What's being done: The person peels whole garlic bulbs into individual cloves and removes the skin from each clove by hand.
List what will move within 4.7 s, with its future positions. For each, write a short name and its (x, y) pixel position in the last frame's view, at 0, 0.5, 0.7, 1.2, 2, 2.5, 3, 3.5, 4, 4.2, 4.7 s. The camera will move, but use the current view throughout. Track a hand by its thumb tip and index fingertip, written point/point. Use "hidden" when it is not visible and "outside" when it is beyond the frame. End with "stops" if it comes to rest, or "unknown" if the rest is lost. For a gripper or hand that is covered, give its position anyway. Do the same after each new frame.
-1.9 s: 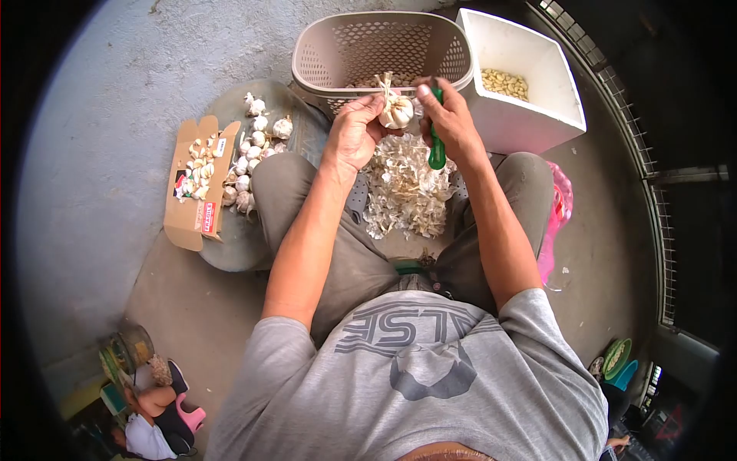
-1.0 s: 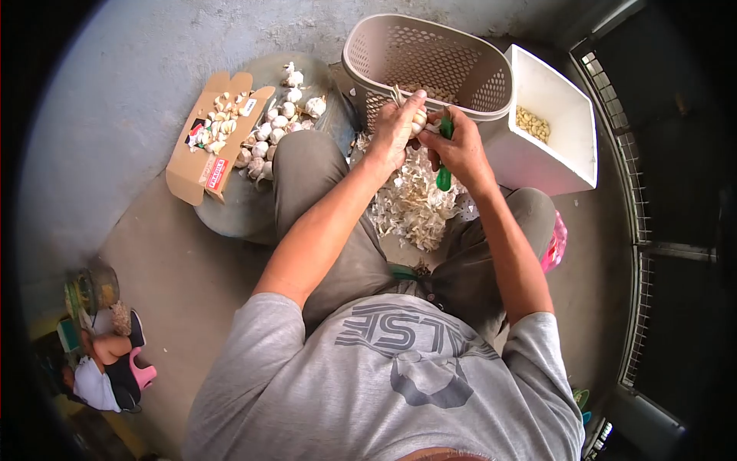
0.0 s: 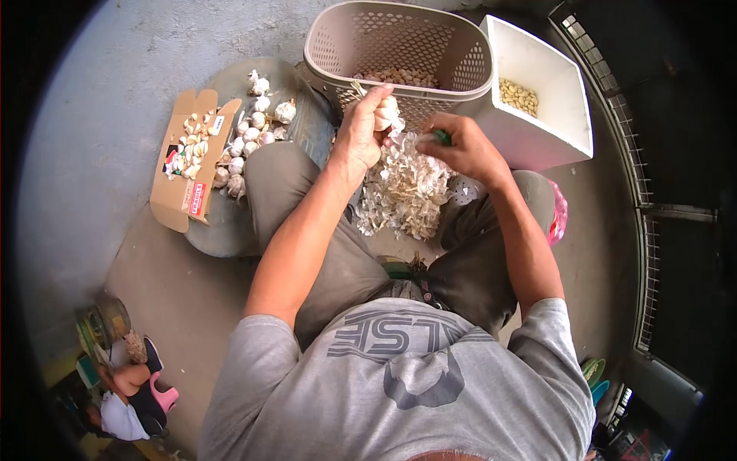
garlic bulb with stalk: (386, 113) (395, 119) (394, 113) (403, 120) (387, 106) (384, 108) (372, 104) (387, 106) (400, 118) stops
green utility knife: (441, 137) (426, 132) (413, 156) (438, 120) (413, 107) (416, 131) (400, 135) (427, 126) (435, 131) stops
left hand: (384, 84)/(391, 99) (400, 92)/(402, 109) (391, 90)/(402, 104) (403, 92)/(413, 100) (384, 81)/(403, 96) (374, 81)/(390, 98) (355, 79)/(375, 88) (385, 78)/(400, 91) (419, 102)/(413, 112) (422, 101)/(422, 103) (404, 93)/(412, 96)
right hand: (418, 147)/(425, 135) (400, 141)/(400, 139) (399, 169)/(393, 158) (411, 107)/(413, 99) (393, 105)/(402, 103) (385, 101)/(395, 104) (387, 100)/(381, 96) (412, 92)/(407, 91) (417, 89)/(416, 97) (414, 92)/(413, 101) (410, 90)/(411, 103)

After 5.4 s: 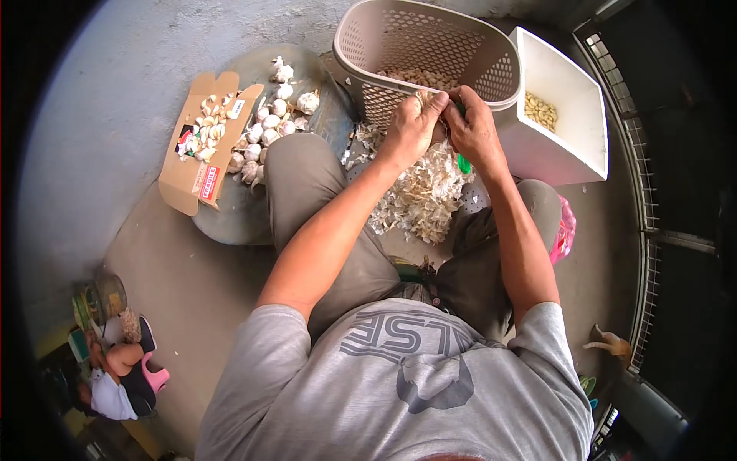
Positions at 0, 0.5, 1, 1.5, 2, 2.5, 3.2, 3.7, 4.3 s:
garlic bulb with stalk: (435, 121) (428, 132) (419, 117) (431, 132) (424, 114) (418, 112) (415, 109) (424, 109) (418, 118)
green utility knife: (462, 143) (455, 146) (469, 149) (457, 113) (445, 115) (435, 113) (454, 128) (498, 111) hidden
garlic clove: hidden hidden hidden hidden hidden hidden (432, 102) (476, 28) hidden
left hand: (445, 93)/(443, 113) (428, 94)/(437, 106) (416, 79)/(424, 100) (434, 87)/(442, 112) (420, 86)/(432, 99) (410, 86)/(426, 111) (402, 84)/(422, 106) (415, 88)/(430, 102) (413, 98)/(429, 117)
right hand: (443, 100)/(448, 103) (442, 102)/(439, 109) (439, 121)/(433, 122) (435, 113)/(439, 101) (424, 116)/(429, 104) (412, 112)/(421, 97) (424, 104)/(431, 96) (478, 70)/(500, 53) (422, 105)/(423, 108)

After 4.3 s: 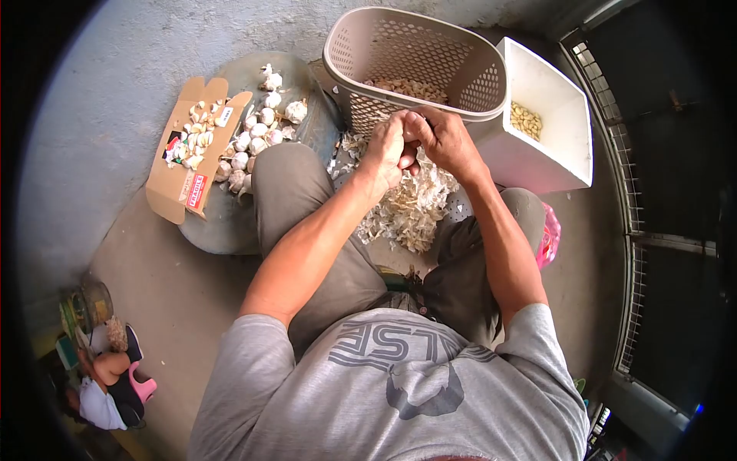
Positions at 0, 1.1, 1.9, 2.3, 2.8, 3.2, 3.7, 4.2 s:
garlic bulb with stalk: (405, 129) (407, 119) (397, 120) (401, 119) (402, 106) (403, 112) (395, 125) hidden
green utility knife: hidden (425, 122) (432, 147) (435, 159) (447, 164) (441, 165) (435, 165) (429, 166)
left hand: (401, 109)/(416, 129) (397, 99)/(413, 109) (390, 103)/(407, 125) (395, 107)/(409, 121) (394, 89)/(407, 107) (395, 91)/(412, 106) (388, 105)/(404, 119) (388, 104)/(404, 121)
right hand: (410, 116)/(411, 120) (400, 125)/(411, 100) (406, 103)/(408, 112) (409, 104)/(414, 111) (403, 112)/(411, 102) (401, 108)/(412, 111) (393, 115)/(408, 122) (401, 106)/(407, 115)

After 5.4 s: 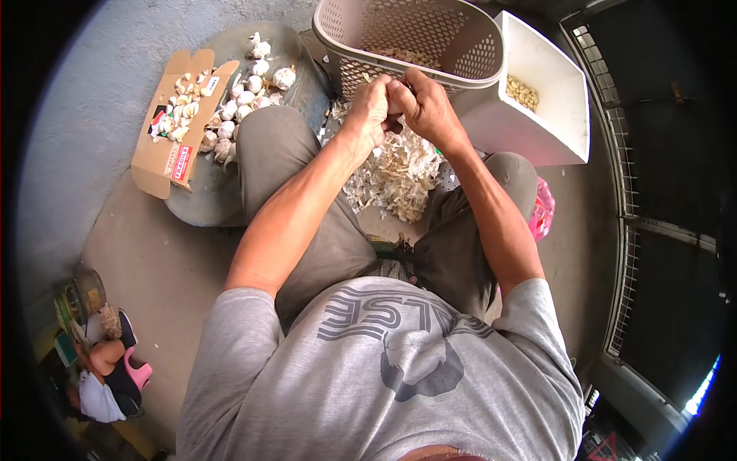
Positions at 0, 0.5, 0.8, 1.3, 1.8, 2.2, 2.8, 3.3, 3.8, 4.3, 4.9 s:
garlic bulb with stalk: (388, 95) (400, 83) (399, 74) (405, 69) (399, 68) (407, 71) (402, 76) (405, 78) (403, 77) (401, 77) (407, 83)
green utility knife: hidden (440, 118) (447, 103) (416, 79) (424, 80) (430, 81) (426, 98) (438, 95) (447, 94) (449, 95) (452, 98)
left hand: (386, 74)/(396, 91) (393, 57)/(403, 74) (391, 57)/(400, 62) (394, 50)/(399, 57) (390, 47)/(398, 58) (397, 51)/(411, 71) (393, 54)/(402, 73) (402, 54)/(411, 67) (424, 70)/(426, 74) (418, 73)/(420, 83) (420, 80)/(417, 80)
right hand: (390, 82)/(408, 92) (414, 70)/(414, 66) (437, 94)/(433, 73) (414, 86)/(419, 76) (421, 90)/(432, 89) (407, 80)/(422, 73) (410, 65)/(412, 78) (426, 64)/(413, 66) (436, 65)/(433, 66) (426, 75)/(425, 74) (427, 85)/(424, 80)

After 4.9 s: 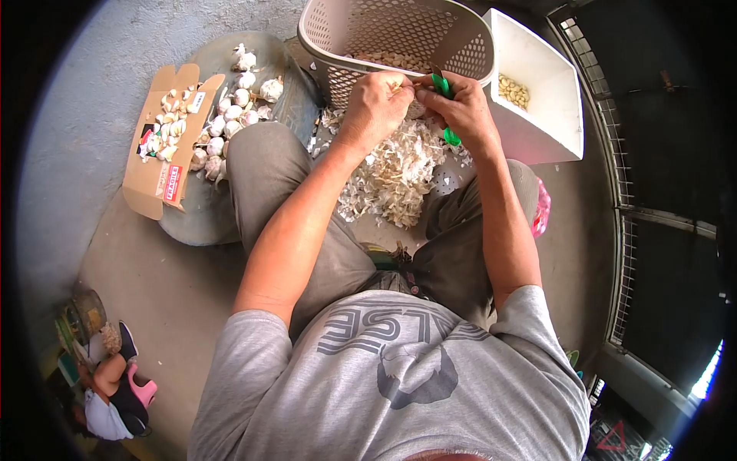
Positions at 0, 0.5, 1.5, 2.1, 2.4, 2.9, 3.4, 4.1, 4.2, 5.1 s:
garlic bulb with stalk: (398, 92) (399, 92) (387, 85) (384, 77) (388, 76) (384, 79) (393, 77) (389, 78) (391, 78) (393, 85)
green utility knife: (446, 106) (463, 113) (413, 88) (416, 88) (402, 90) (404, 91) (406, 91) hidden hidden (421, 103)
garlic clove: (419, 92) (445, 123) hidden hidden hidden hidden hidden hidden hidden hidden
left hand: (412, 89)/(409, 88) (415, 95)/(411, 102) (381, 65)/(398, 90) (366, 60)/(385, 67) (372, 62)/(387, 68) (368, 61)/(387, 70) (379, 60)/(390, 72) (374, 59)/(388, 68) (376, 58)/(391, 70) (385, 60)/(398, 84)
right hand: (420, 93)/(417, 88) (445, 111)/(438, 102) (395, 83)/(405, 91) (412, 102)/(416, 94) (405, 100)/(408, 94) (423, 106)/(431, 108) (409, 98)/(409, 93) (423, 96)/(422, 96) (413, 98)/(415, 90) (400, 78)/(409, 98)

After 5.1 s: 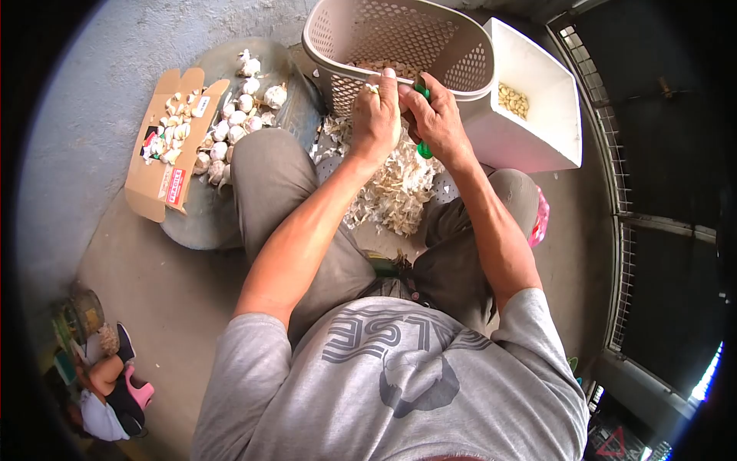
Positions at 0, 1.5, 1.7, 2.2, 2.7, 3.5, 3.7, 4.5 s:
garlic bulb with stalk: (396, 95) (394, 100) (391, 100) (383, 97) (403, 105) (402, 105) (404, 106) (393, 111)
green utility knife: (423, 113) (412, 109) (410, 108) (404, 93) (428, 131) (444, 112) (443, 113) (424, 97)
left hand: (388, 70)/(400, 94) (391, 80)/(403, 95) (391, 82)/(401, 98) (377, 85)/(393, 100) (398, 78)/(407, 92) (414, 86)/(417, 93) (413, 84)/(416, 92) (399, 85)/(404, 97)
right hand: (403, 88)/(412, 107) (387, 109)/(405, 100) (388, 109)/(406, 102) (388, 89)/(400, 94) (426, 73)/(410, 94) (421, 98)/(425, 88) (424, 90)/(424, 87) (404, 100)/(409, 92)

